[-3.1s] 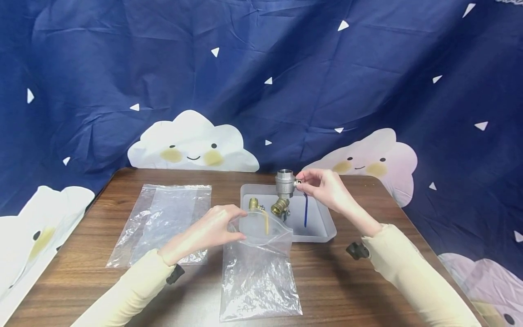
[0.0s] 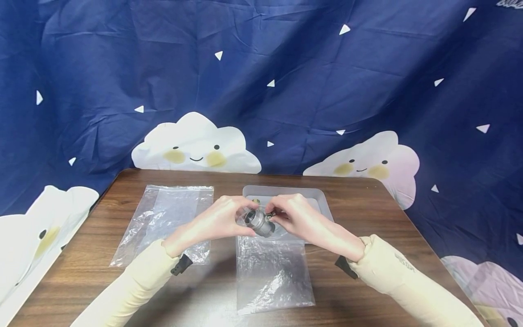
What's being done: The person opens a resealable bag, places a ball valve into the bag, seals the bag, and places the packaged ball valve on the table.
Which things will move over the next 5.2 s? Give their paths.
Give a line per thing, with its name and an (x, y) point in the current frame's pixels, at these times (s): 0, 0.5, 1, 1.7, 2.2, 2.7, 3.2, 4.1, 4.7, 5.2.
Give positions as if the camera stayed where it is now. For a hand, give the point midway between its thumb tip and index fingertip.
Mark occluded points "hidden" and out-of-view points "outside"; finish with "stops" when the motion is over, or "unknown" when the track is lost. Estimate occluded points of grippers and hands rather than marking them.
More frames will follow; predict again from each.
silver ball valve with blue handle: (261, 223) (260, 224) (258, 228) (256, 236) (256, 246) (255, 250) (254, 254) (257, 260) stops
right hand: (276, 216) (273, 217) (270, 222) (263, 231) (266, 236) (265, 238) (265, 241) (275, 227) (292, 238) (304, 239)

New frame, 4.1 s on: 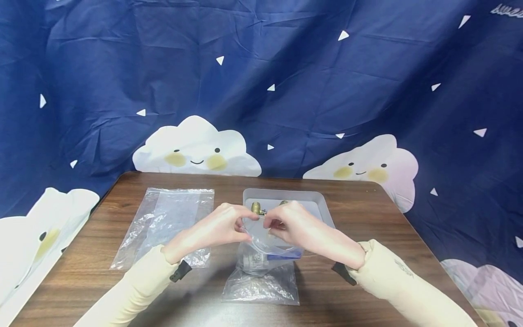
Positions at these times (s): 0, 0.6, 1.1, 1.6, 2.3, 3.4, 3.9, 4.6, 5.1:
left hand: (261, 228) (261, 226) (262, 227) (259, 228) (255, 225) (242, 224) (241, 223) (238, 219) (236, 216)
right hand: (276, 228) (293, 240) (305, 241) (305, 234) (304, 230) (307, 227) (306, 227) (306, 223) (309, 220)

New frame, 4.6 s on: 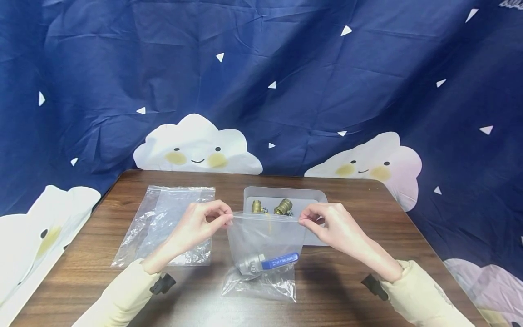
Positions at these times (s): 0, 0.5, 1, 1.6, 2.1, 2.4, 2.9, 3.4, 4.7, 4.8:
left hand: (237, 218) (236, 215) (236, 209) (237, 205) (241, 205) (242, 205) (245, 205) (249, 205) (257, 208) (259, 209)
right hand: (307, 222) (309, 219) (310, 215) (314, 214) (309, 208) (302, 211) (302, 210) (297, 212) (293, 214) (292, 214)

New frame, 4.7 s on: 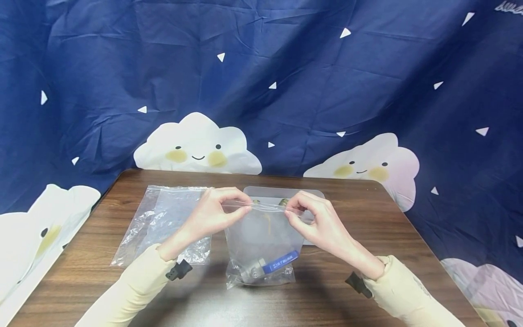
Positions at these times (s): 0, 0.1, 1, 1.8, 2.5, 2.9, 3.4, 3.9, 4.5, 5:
left hand: (258, 207) (259, 208) (266, 214) (270, 214) (273, 215) (273, 216) (269, 217) (264, 215) (254, 215) (246, 214)
right hand: (293, 213) (292, 213) (284, 216) (282, 216) (278, 217) (277, 218) (282, 221) (286, 218) (292, 219) (300, 219)

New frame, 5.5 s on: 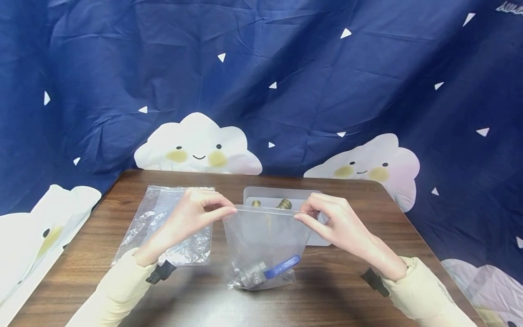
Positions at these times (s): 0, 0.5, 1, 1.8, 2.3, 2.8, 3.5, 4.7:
left hand: (241, 211) (239, 211) (234, 207) (235, 206) (237, 205) (237, 208) (243, 209) (237, 201)
right hand: (305, 218) (309, 220) (314, 218) (318, 218) (321, 219) (323, 220) (314, 233) (288, 252)

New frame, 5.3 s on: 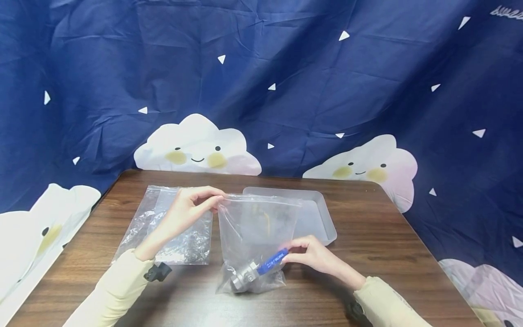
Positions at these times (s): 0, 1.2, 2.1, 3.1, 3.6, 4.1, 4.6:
silver ball valve with blue handle: (247, 275) (239, 271) (240, 270) (239, 271) (246, 276) (251, 278) (258, 280)
clear resealable plastic bag: (254, 243) (251, 245) (251, 241) (251, 242) (257, 243) (262, 245) (269, 247)
left hand: (231, 198) (229, 201) (230, 194) (232, 229) (233, 233) (202, 225) (173, 224)
right hand: (286, 256) (279, 251) (278, 247) (279, 248) (285, 250) (289, 253) (297, 254)

